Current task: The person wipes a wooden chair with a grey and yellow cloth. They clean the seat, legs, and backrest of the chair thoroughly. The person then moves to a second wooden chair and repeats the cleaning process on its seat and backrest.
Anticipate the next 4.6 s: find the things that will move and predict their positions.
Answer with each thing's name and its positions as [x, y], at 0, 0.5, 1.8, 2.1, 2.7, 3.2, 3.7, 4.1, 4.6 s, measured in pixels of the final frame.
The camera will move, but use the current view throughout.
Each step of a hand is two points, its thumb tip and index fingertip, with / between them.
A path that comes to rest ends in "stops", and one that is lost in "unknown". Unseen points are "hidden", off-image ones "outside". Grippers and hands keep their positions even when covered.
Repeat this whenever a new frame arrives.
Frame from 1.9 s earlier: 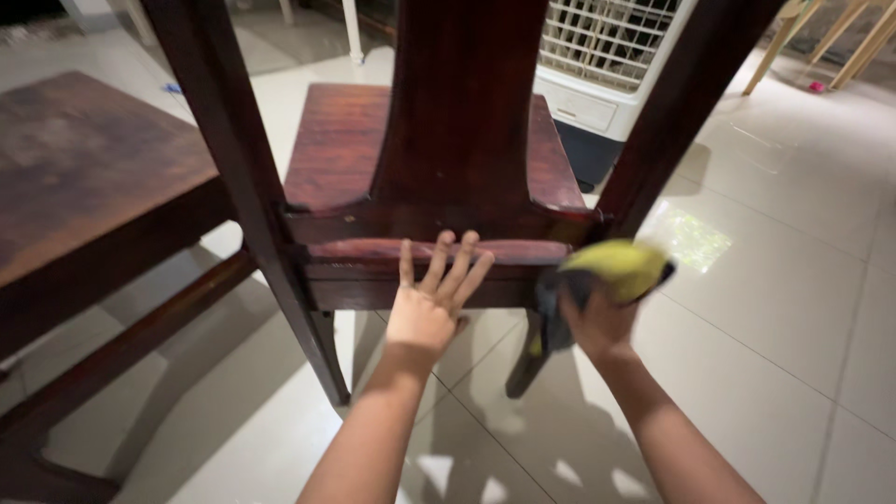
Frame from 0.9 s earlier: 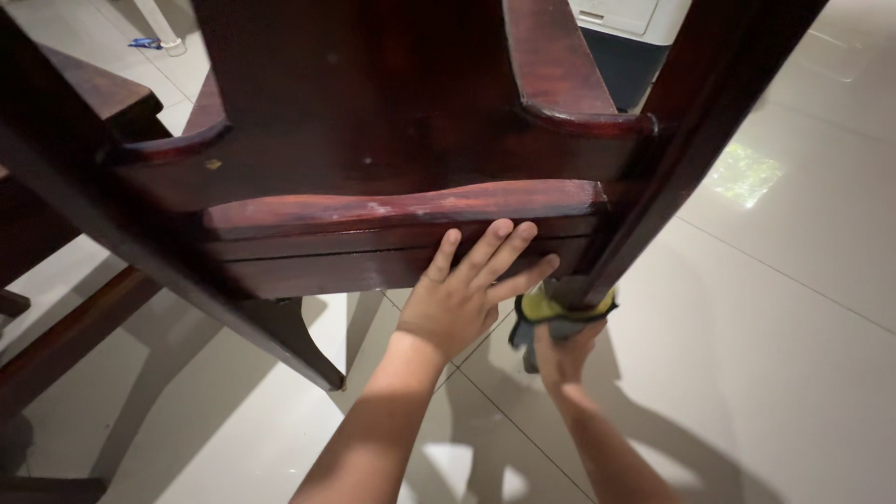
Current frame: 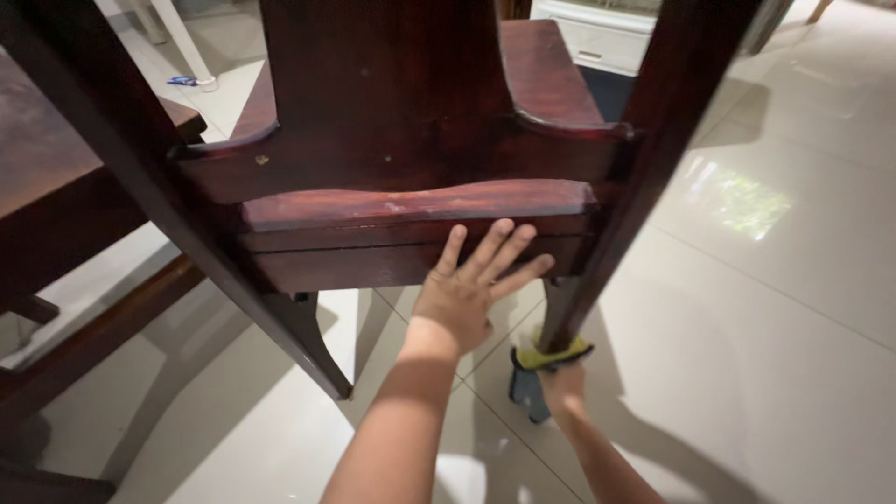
grey and yellow cloth: [543, 364] [606, 259] [243, 169] [332, 253] [318, 308] [346, 393] [354, 374] [306, 324] [244, 255]
left hand: [485, 313]/[547, 258] [443, 297]/[494, 235] [139, 226]/[52, 177] [249, 265]/[183, 205] [314, 319]/[275, 285] [322, 344]/[290, 317] [324, 337]/[297, 322] [319, 307]/[266, 287] [224, 232]/[204, 191]
right hand: [538, 364]/[547, 349] [543, 265]/[579, 220] [162, 170]/[196, 68] [251, 245]/[304, 201] [283, 328]/[332, 292] [325, 369]/[355, 333] [332, 355]/[349, 340] [295, 314]/[309, 315] [239, 252]/[236, 252]

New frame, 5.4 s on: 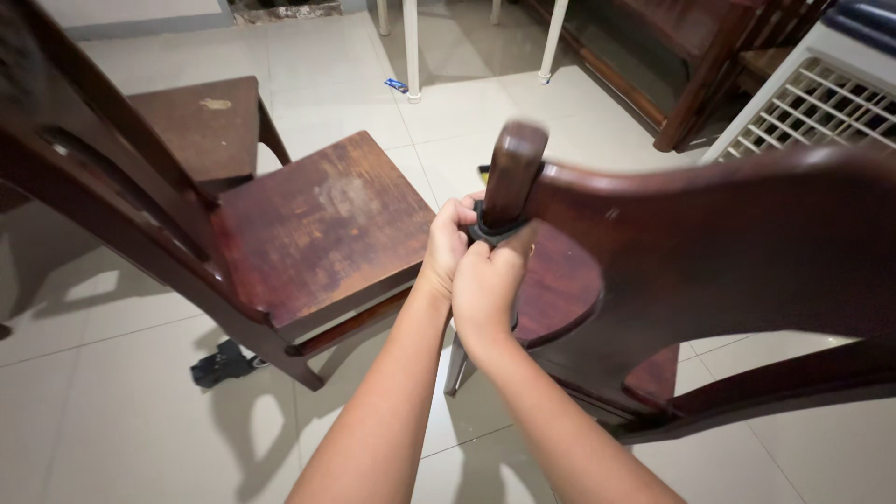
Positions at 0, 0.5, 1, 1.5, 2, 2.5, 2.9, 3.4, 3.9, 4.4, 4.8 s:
grey and yellow cloth: [494, 227] [560, 165] [560, 229] [687, 250] [781, 281] [781, 328] [738, 294] [680, 237] [676, 252] stops
left hand: [468, 213]/[496, 198] [499, 153]/[505, 141] [462, 157]/[417, 154] [583, 286]/[604, 185] [696, 261]/[708, 238] [739, 310]/[729, 307] [707, 280]/[718, 267] [583, 253]/[606, 223] [495, 186]/[461, 111] [337, 155]/[287, 88] [332, 148]/[284, 77]
right hand: [484, 247]/[501, 211] [488, 194]/[499, 161] [487, 209]/[489, 178] [587, 261]/[607, 232] [724, 328]/[756, 289] [776, 365]/[775, 335] [726, 343]/[745, 285] [671, 277]/[691, 203] [576, 167]/[591, 102] [470, 137]/[476, 69] [478, 131]/[489, 65]

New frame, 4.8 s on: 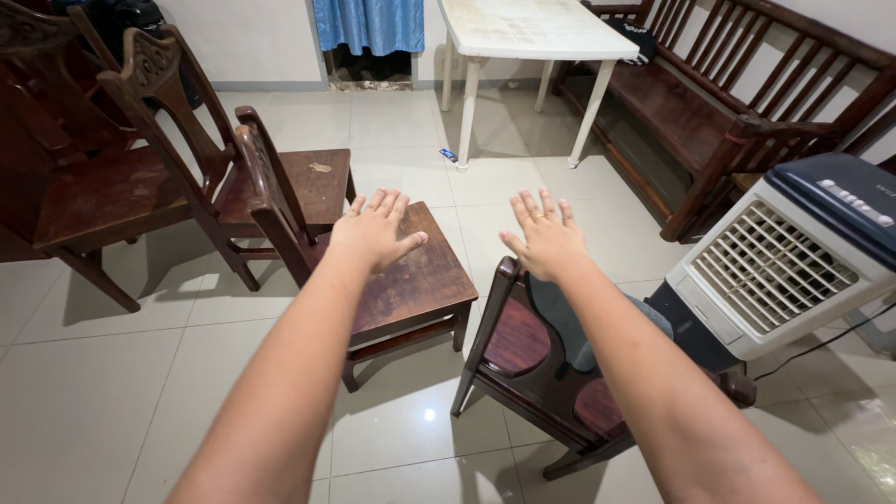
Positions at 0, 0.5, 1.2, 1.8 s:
left hand: [426, 237]/[404, 194] [423, 229]/[401, 186] [430, 217]/[408, 175] [433, 216]/[410, 174]

